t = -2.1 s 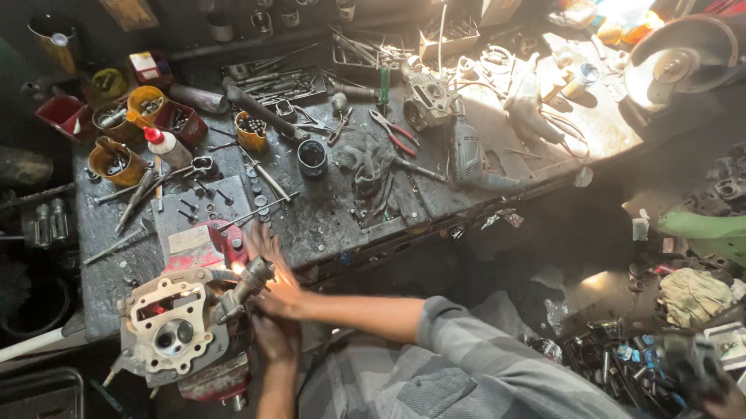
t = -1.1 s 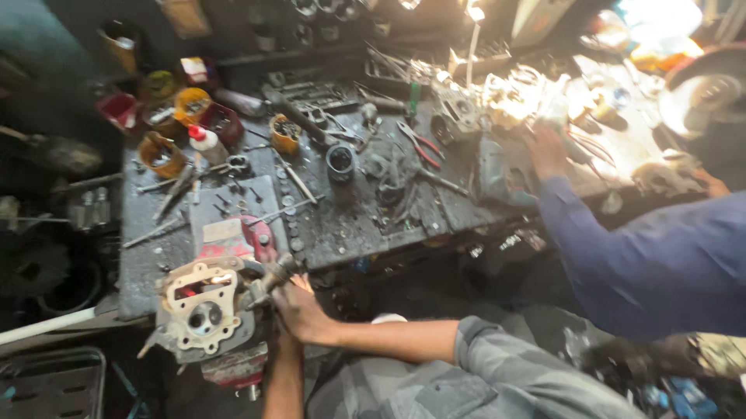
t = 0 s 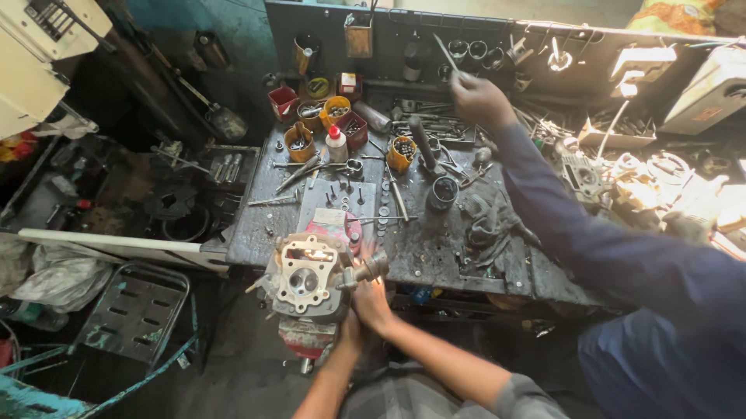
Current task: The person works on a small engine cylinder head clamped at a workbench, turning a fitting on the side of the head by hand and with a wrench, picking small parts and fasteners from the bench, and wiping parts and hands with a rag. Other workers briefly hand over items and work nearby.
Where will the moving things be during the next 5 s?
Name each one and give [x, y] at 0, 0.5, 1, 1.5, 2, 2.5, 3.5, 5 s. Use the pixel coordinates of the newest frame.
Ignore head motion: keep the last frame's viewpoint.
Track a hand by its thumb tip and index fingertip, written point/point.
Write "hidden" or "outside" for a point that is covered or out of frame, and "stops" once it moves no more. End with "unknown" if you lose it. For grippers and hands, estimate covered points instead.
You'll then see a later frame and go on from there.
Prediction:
right hand: [349, 273]/[356, 245] [354, 278]/[358, 253] [357, 279]/[361, 256] [352, 276]/[351, 257] [365, 277]/[367, 259] [372, 287]/[370, 274] [382, 298]/[375, 292] [363, 279]/[374, 253]

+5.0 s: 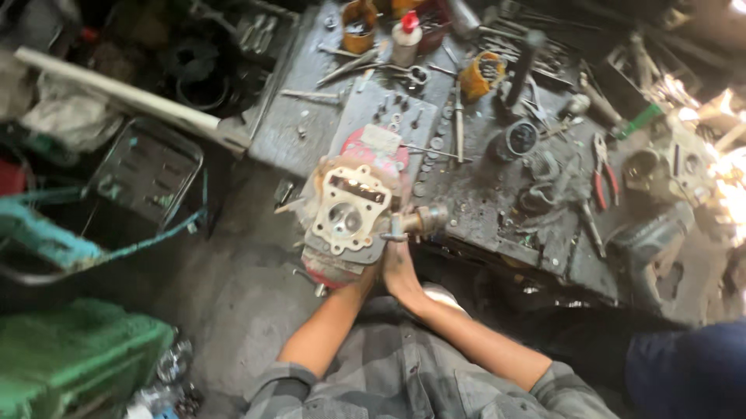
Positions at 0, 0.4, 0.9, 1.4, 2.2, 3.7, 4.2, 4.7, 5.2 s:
left hand: [389, 216]/[401, 205] [381, 221]/[399, 212] [369, 223]/[390, 214] [384, 228]/[397, 218] [382, 230]/[395, 217] [392, 229]/[405, 212] [397, 226]/[405, 213] [402, 233]/[409, 222] [399, 236]/[406, 227]
right hand: [392, 218]/[410, 191] [382, 225]/[387, 200] [384, 225]/[390, 205] [376, 218]/[390, 196] [386, 215]/[406, 182] [401, 222]/[400, 210] [401, 223]/[406, 200] [401, 225]/[402, 210] [397, 225]/[395, 218]

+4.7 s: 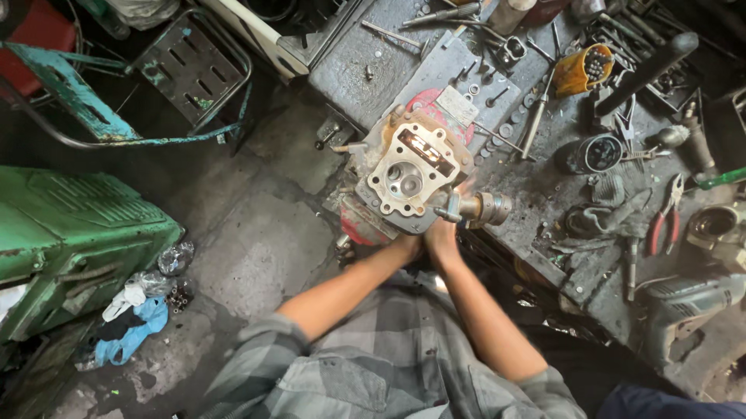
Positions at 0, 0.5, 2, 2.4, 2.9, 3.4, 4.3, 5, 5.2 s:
steel engine valve: hidden hidden hidden hidden hidden hidden outside [424, 169] [439, 186]
left hand: [429, 211]/[439, 202] [425, 213]/[435, 205] [415, 295]/[434, 271] [434, 181]/[444, 166] [426, 163]/[433, 144] [433, 163]/[432, 144] [438, 169]/[439, 155] [438, 183]/[433, 150] [432, 200]/[446, 196]
right hand: [432, 202]/[437, 188] [428, 201]/[427, 193] [460, 176]/[491, 148] [512, 9]/outside outside outside outside [465, 162]/[429, 143] [477, 185]/[444, 151]

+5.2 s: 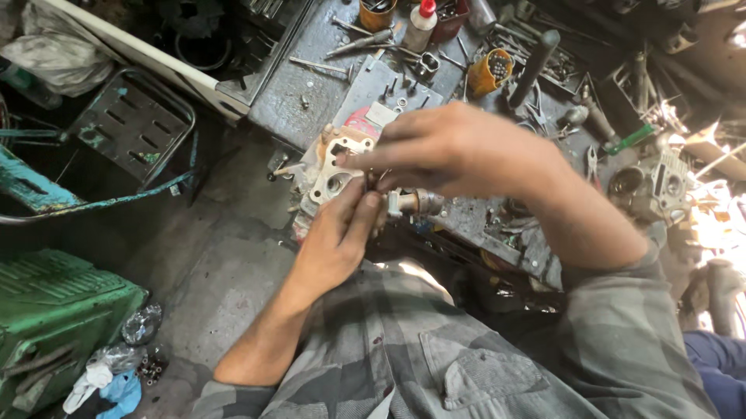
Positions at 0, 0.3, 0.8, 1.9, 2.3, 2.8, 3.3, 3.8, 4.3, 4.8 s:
steel engine valve: [372, 180] [292, 206] [248, 239] [254, 250] [271, 256] [346, 212] [307, 254] [290, 276] [240, 254] [269, 256]
small dark engine valve: [385, 93] hidden hidden hidden [415, 60] [358, 214] [422, 95] hidden hidden hidden
left hand: [370, 195]/[384, 191] [306, 218]/[327, 203] [264, 250]/[283, 235] [265, 259]/[286, 244] [277, 257]/[298, 241] [357, 233]/[360, 193] [325, 264]/[337, 232] [299, 281]/[309, 263] [257, 264]/[266, 251] [287, 271]/[293, 248]
right hand: [402, 172]/[364, 146] [413, 95]/[406, 92] [407, 97]/[408, 99] [408, 104]/[406, 93] [420, 67]/[416, 58] [381, 209]/[378, 204] [426, 97]/[413, 93] [400, 104]/[400, 104] [383, 103]/[386, 103] [391, 106]/[389, 104]

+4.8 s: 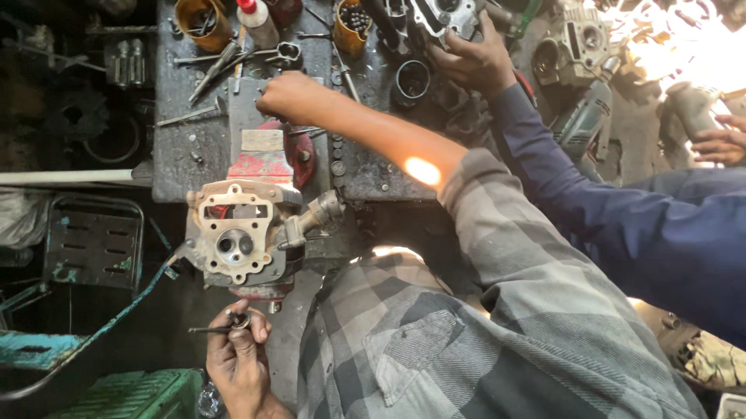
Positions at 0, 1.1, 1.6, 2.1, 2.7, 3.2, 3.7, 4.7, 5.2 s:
steel engine valve: [218, 328] [280, 307] [302, 328] [377, 297] [515, 187] [520, 133] hidden hidden hidden
left hand: [241, 333]/[242, 306] [294, 305]/[300, 295] [315, 314]/[334, 294] [364, 301]/[373, 276] [500, 214]/[490, 179] [499, 166]/[488, 144] [461, 187]/[454, 163] [458, 196]/[454, 172] [484, 199]/[478, 174]
right hand: [274, 113]/[270, 113] [316, 295]/[283, 294] [346, 334]/[327, 331] [394, 306]/[386, 291] [533, 196]/[529, 184] [534, 140]/[532, 127] outside [557, 13]/outside [467, 127]/[459, 116]

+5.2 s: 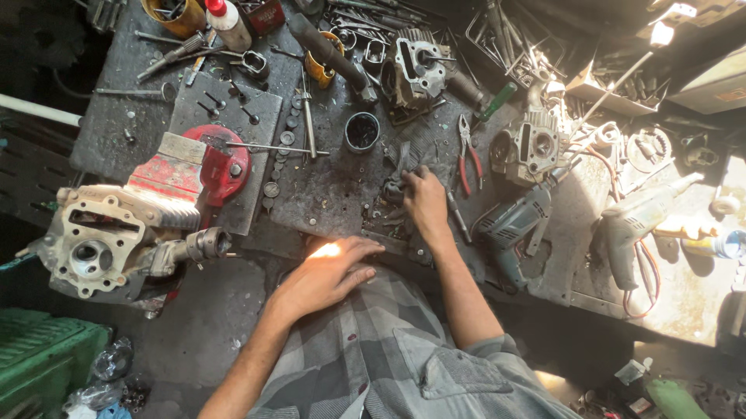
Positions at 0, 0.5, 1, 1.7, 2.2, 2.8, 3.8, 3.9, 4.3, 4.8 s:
steel engine valve: hidden [438, 82] [445, 44] [374, 164] [381, 185] [382, 201] [375, 191] [374, 190] [376, 189] [377, 183]
left hand: [372, 276]/[379, 248] [369, 269]/[375, 242] [359, 239]/[365, 216] [370, 171]/[359, 149] [375, 185]/[372, 161] [382, 201]/[383, 174] [367, 185]/[370, 173] [365, 185]/[369, 174] [368, 180]/[371, 171] [369, 176]/[374, 166]
right hand: [408, 188]/[404, 175] [429, 91]/[432, 78] [450, 54]/[450, 44] [400, 169]/[395, 152] [396, 196]/[408, 176] [387, 215]/[406, 200] [396, 203]/[406, 187] stops

